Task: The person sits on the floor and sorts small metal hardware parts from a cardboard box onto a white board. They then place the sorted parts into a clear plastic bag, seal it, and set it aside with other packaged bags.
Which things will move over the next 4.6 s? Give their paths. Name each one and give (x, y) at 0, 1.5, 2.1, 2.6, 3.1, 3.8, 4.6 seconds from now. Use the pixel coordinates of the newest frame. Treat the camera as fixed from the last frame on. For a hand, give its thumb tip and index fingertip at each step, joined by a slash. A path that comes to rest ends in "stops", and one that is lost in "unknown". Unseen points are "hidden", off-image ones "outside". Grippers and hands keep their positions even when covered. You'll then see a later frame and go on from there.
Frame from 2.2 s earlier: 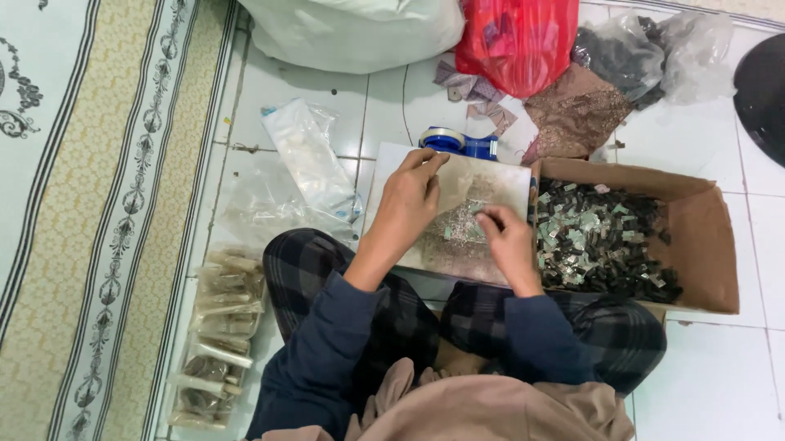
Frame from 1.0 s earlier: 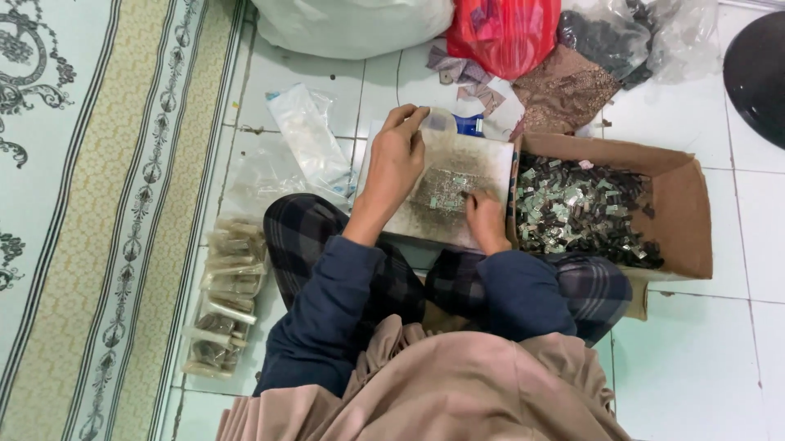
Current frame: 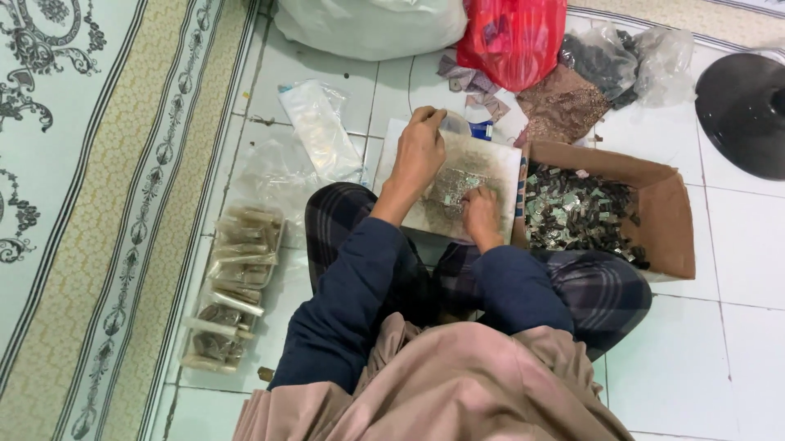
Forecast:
small clear plastic bag: (454, 137) (478, 126) (466, 120) (458, 132) (457, 126) (462, 129) (449, 140)
left hand: (435, 132)/(444, 112) (461, 125)/(471, 106) (447, 118)/(456, 97) (436, 128)/(446, 108) (443, 124)/(455, 106) (443, 126)/(453, 109) (433, 135)/(441, 118)
right hand: (464, 202)/(466, 199) (451, 201)/(455, 197) (486, 104)/(487, 93) (457, 199)/(460, 197) (446, 200)/(448, 197) stops

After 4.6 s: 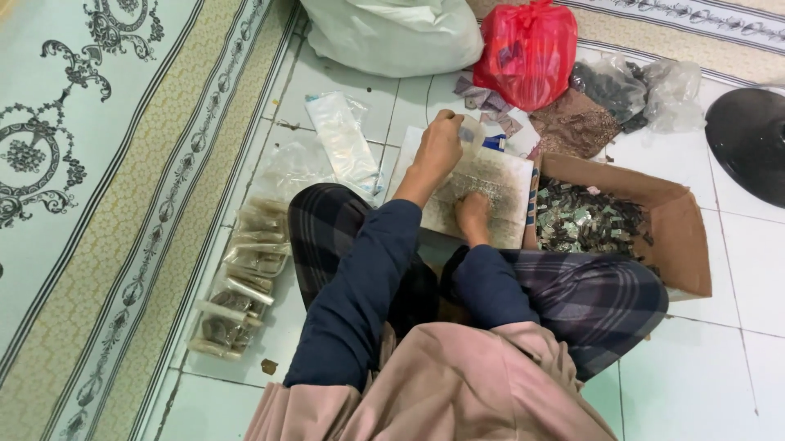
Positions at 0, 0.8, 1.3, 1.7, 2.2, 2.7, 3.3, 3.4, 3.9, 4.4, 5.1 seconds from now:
small clear plastic bag: (467, 141) (469, 146) (470, 139) (459, 127) (457, 96) (470, 108) (481, 94) (454, 131) (438, 215) (439, 221) (441, 194)
left hand: (452, 135)/(460, 121) (453, 137)/(461, 122) (454, 130)/(464, 116) (449, 116)/(459, 95) (456, 75)/(458, 52) (415, 117)/(421, 105) (375, 139)/(381, 128) (375, 146)/(381, 136) (458, 191)/(466, 168) (457, 213)/(467, 185) (432, 201)/(431, 173)
right hand: (461, 202)/(462, 202) (479, 177)/(481, 166) (488, 144)/(487, 119) (439, 146)/(454, 125) (465, 95)/(488, 56) (478, 109)/(490, 79) (492, 93)/(515, 59) (458, 137)/(474, 112) (445, 236)/(434, 216) (447, 241)/(436, 226) (450, 197)/(462, 193)

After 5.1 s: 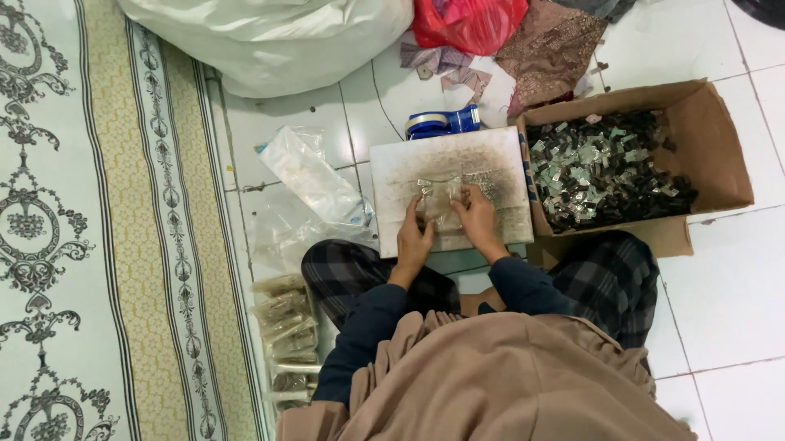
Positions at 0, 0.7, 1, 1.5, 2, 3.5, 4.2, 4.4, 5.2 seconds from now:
small clear plastic bag: (439, 206) (439, 204) (438, 205) (439, 205) (437, 202) (441, 191) stops
left hand: (433, 222)/(420, 194) (424, 236)/(425, 212) (436, 229)/(436, 221) (438, 229)/(436, 223) (428, 221)/(429, 216) (429, 205)/(431, 201) stops
right hand: (449, 202)/(460, 191) (441, 230)/(446, 211) (442, 239)/(445, 214) (454, 222)/(452, 218) (450, 219)/(454, 207) (453, 197)/(463, 188) (468, 104)/(470, 100) (458, 105)/(461, 104) (477, 100)/(480, 111)

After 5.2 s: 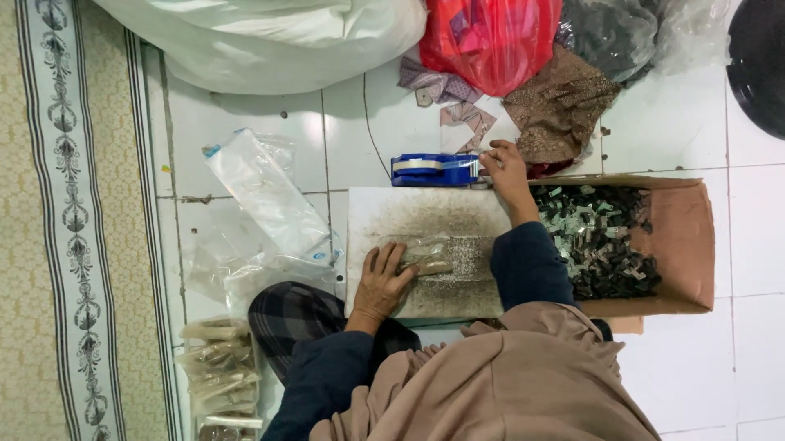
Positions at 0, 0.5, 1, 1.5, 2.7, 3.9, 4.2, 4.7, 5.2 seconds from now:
small clear plastic bag: (424, 257) (425, 259) (425, 259) (420, 257) (279, 376) hidden hidden hidden hidden
brown patterned cloth: (559, 109) (559, 109) (559, 109) (559, 109) (559, 109) (559, 109) (559, 109) (554, 105) (574, 153)
left hand: (418, 272)/(414, 269) (417, 274)/(413, 271) (417, 273)/(411, 273) (418, 277)/(406, 274) (241, 392)/(241, 371) (433, 268)/(439, 254) (446, 272)/(456, 255) (443, 271)/(451, 251) (444, 270)/(451, 249)
right hand: (480, 154)/(481, 165) (494, 154)/(499, 160) (448, 250)/(447, 246) (431, 265)/(436, 245) (295, 362)/(297, 351) (470, 256)/(464, 247) (490, 230)/(484, 222) (541, 133)/(543, 114) (616, 158)/(604, 147)

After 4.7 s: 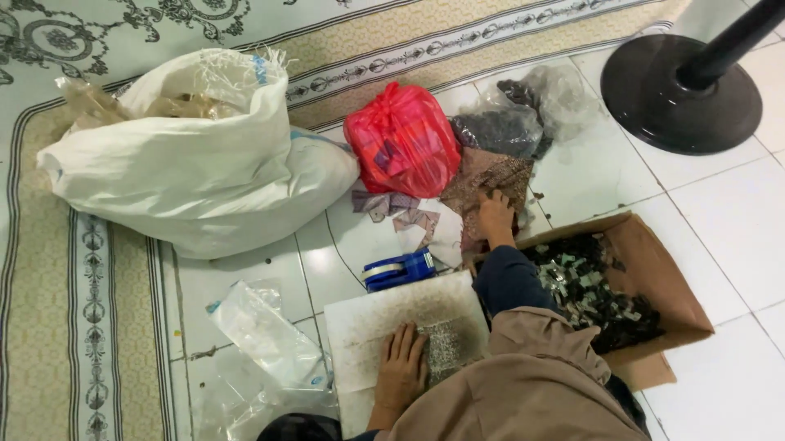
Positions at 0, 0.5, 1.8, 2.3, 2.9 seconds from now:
brown patterned cloth: (487, 186) (486, 222) (404, 424) (396, 394) (406, 386)
left hand: (424, 356)/(426, 334) (426, 355)/(426, 332) (416, 404)/(433, 397) (404, 395)/(425, 400) (387, 374)/(401, 382)
right hand: (485, 210)/(481, 195) (516, 216)/(504, 210) (427, 428)/(417, 405) (452, 416)/(415, 399) (476, 419)/(407, 409)

